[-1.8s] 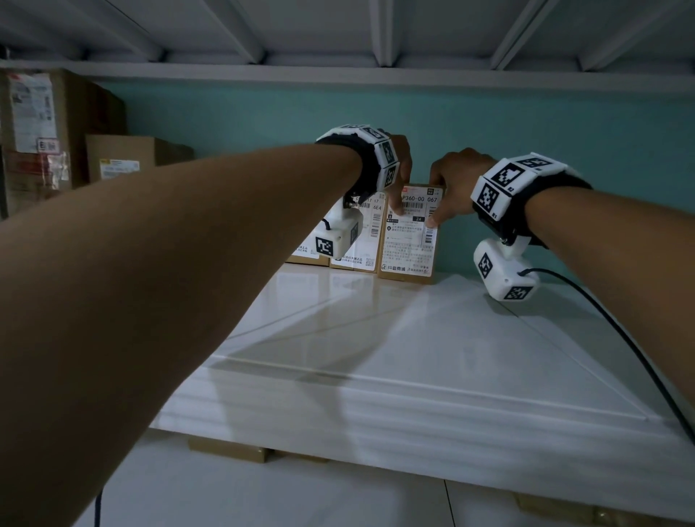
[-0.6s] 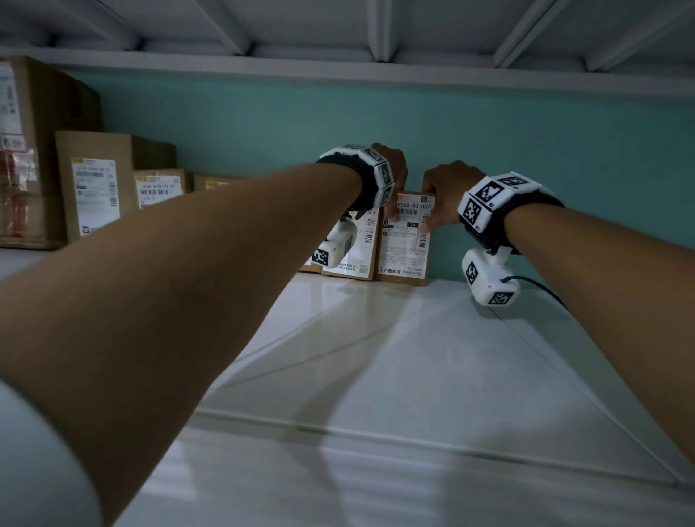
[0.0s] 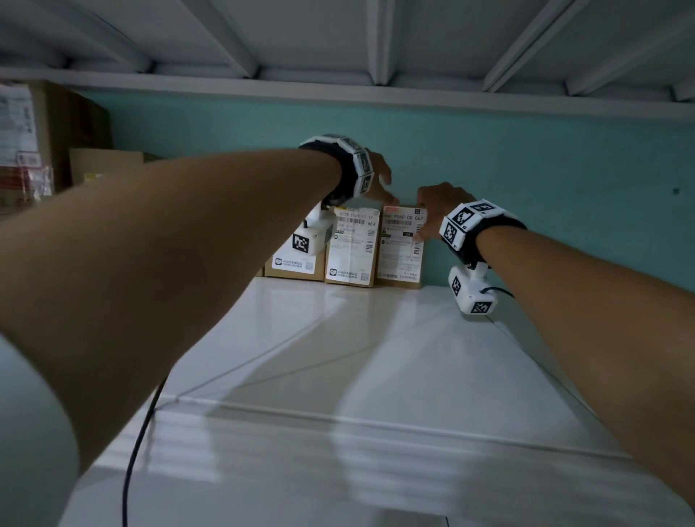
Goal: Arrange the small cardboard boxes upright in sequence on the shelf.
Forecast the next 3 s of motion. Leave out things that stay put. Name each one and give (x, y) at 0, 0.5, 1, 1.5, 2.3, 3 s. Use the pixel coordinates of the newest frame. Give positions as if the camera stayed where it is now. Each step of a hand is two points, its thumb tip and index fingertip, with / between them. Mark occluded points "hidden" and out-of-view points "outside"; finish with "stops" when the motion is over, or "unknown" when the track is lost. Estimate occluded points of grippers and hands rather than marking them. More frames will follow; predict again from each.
left hand: (400, 205)/(386, 182) (343, 205)/(339, 173) (331, 241)/(332, 213) (296, 227)/(320, 159) (250, 232)/(272, 204) (354, 233)/(340, 204)
right hand: (417, 242)/(425, 214) (406, 243)/(416, 204) (357, 253)/(386, 232) (319, 241)/(332, 165) (299, 231)/(317, 169) (352, 252)/(391, 226)

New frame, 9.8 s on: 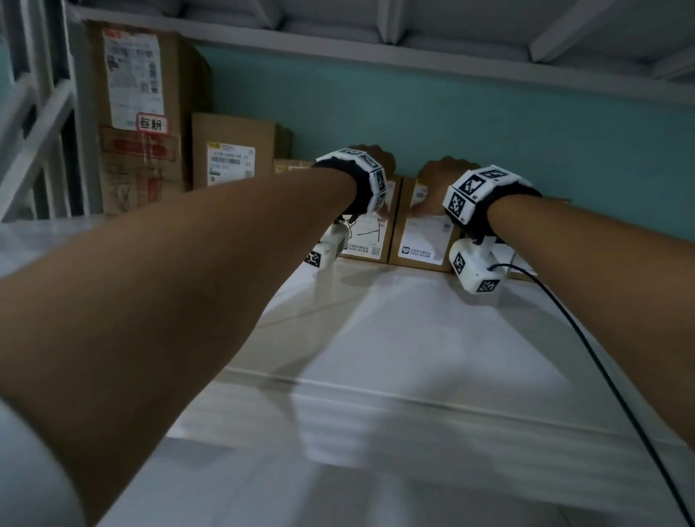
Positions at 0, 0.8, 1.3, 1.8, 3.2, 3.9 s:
small cardboard box with red-marked white label: hidden hidden hidden (525, 248) (550, 241) (548, 242)
left hand: (370, 208)/(368, 178) (394, 213)/(403, 171) (391, 221)/(391, 195) (391, 238)/(388, 206) (487, 246)/(502, 178) (484, 253)/(477, 223)
right hand: (416, 218)/(427, 195) (467, 244)/(470, 174) (467, 258)/(478, 216) (473, 254)/(488, 194) (548, 234)/(561, 201) (557, 222)/(550, 199)

